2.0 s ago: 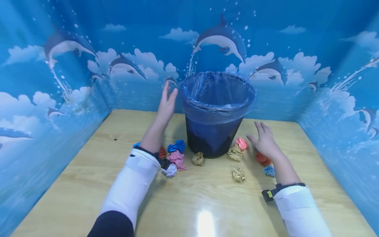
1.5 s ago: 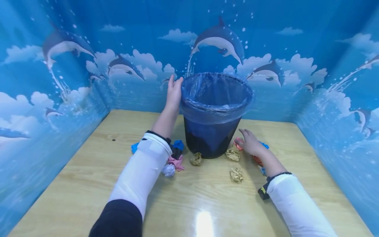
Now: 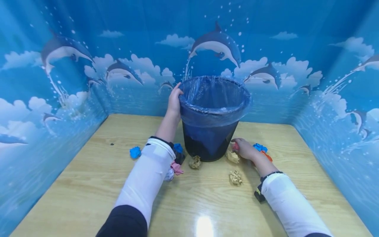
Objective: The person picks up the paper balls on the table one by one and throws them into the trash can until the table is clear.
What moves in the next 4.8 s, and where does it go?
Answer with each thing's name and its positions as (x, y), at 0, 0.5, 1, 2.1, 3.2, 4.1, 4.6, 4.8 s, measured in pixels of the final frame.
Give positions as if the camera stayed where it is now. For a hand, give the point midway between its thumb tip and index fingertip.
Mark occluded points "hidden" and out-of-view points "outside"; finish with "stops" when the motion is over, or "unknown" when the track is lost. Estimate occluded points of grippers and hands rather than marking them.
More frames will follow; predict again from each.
pink paper ball: (236, 147) (237, 146) (239, 143) (256, 109) (256, 70) (227, 75) (219, 85) (216, 88)
right hand: (232, 145) (234, 146) (236, 143) (252, 110) (250, 70) (221, 77) (214, 87) (210, 89)

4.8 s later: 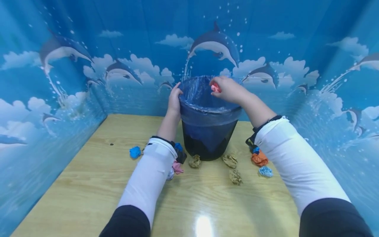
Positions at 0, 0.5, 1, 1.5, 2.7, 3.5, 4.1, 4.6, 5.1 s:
pink paper ball: (215, 88) (213, 93) (216, 138) stops
right hand: (210, 89) (207, 91) (211, 87) (228, 82) (260, 103) (254, 133) (253, 141) (250, 146) (246, 149)

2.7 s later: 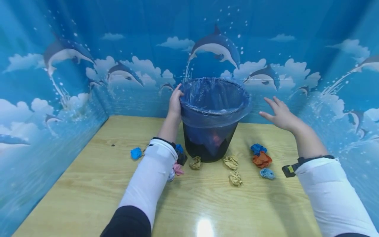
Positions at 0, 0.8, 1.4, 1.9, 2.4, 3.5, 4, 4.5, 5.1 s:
dark blue paper ball: (258, 149) (258, 149) (258, 149) (255, 149) (252, 149) (252, 148) (252, 141) (254, 137) (259, 125)
orange paper ball: (262, 160) (262, 160) (262, 160) (262, 160) (262, 160) (262, 160) (258, 159) (257, 153) (244, 149)
right hand: (261, 104) (255, 134) (254, 143) (251, 147) (247, 150) (248, 150) (248, 144) (250, 138) (254, 126)

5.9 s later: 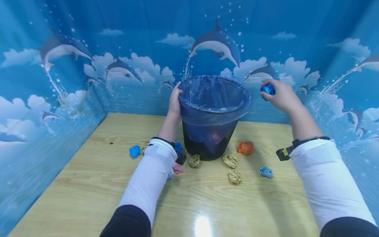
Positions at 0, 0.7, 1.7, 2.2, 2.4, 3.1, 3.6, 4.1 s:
dark blue paper ball: (268, 90) (249, 75) (218, 89) (203, 142) stops
right hand: (260, 88) (241, 73) (211, 90) (208, 88) (208, 85) (227, 76) (254, 73) (265, 89)

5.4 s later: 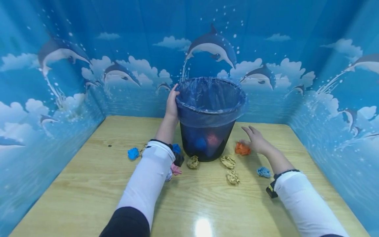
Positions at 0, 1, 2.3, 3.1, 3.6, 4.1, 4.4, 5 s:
orange paper ball: (243, 149) (240, 147) (240, 150) (246, 135) (254, 111) (256, 88) (252, 78) (231, 76)
right hand: (241, 134) (235, 147) (239, 153) (243, 135) (250, 110) (252, 86) (248, 76) (226, 76)

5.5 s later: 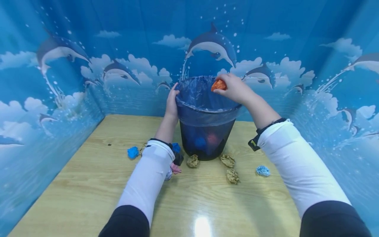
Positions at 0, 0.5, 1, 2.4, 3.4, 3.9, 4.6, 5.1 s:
orange paper ball: (219, 86) (214, 91) (201, 133) stops
right hand: (214, 85) (210, 90) (217, 85) (261, 117) (254, 166) (255, 172) (256, 176) (257, 175)

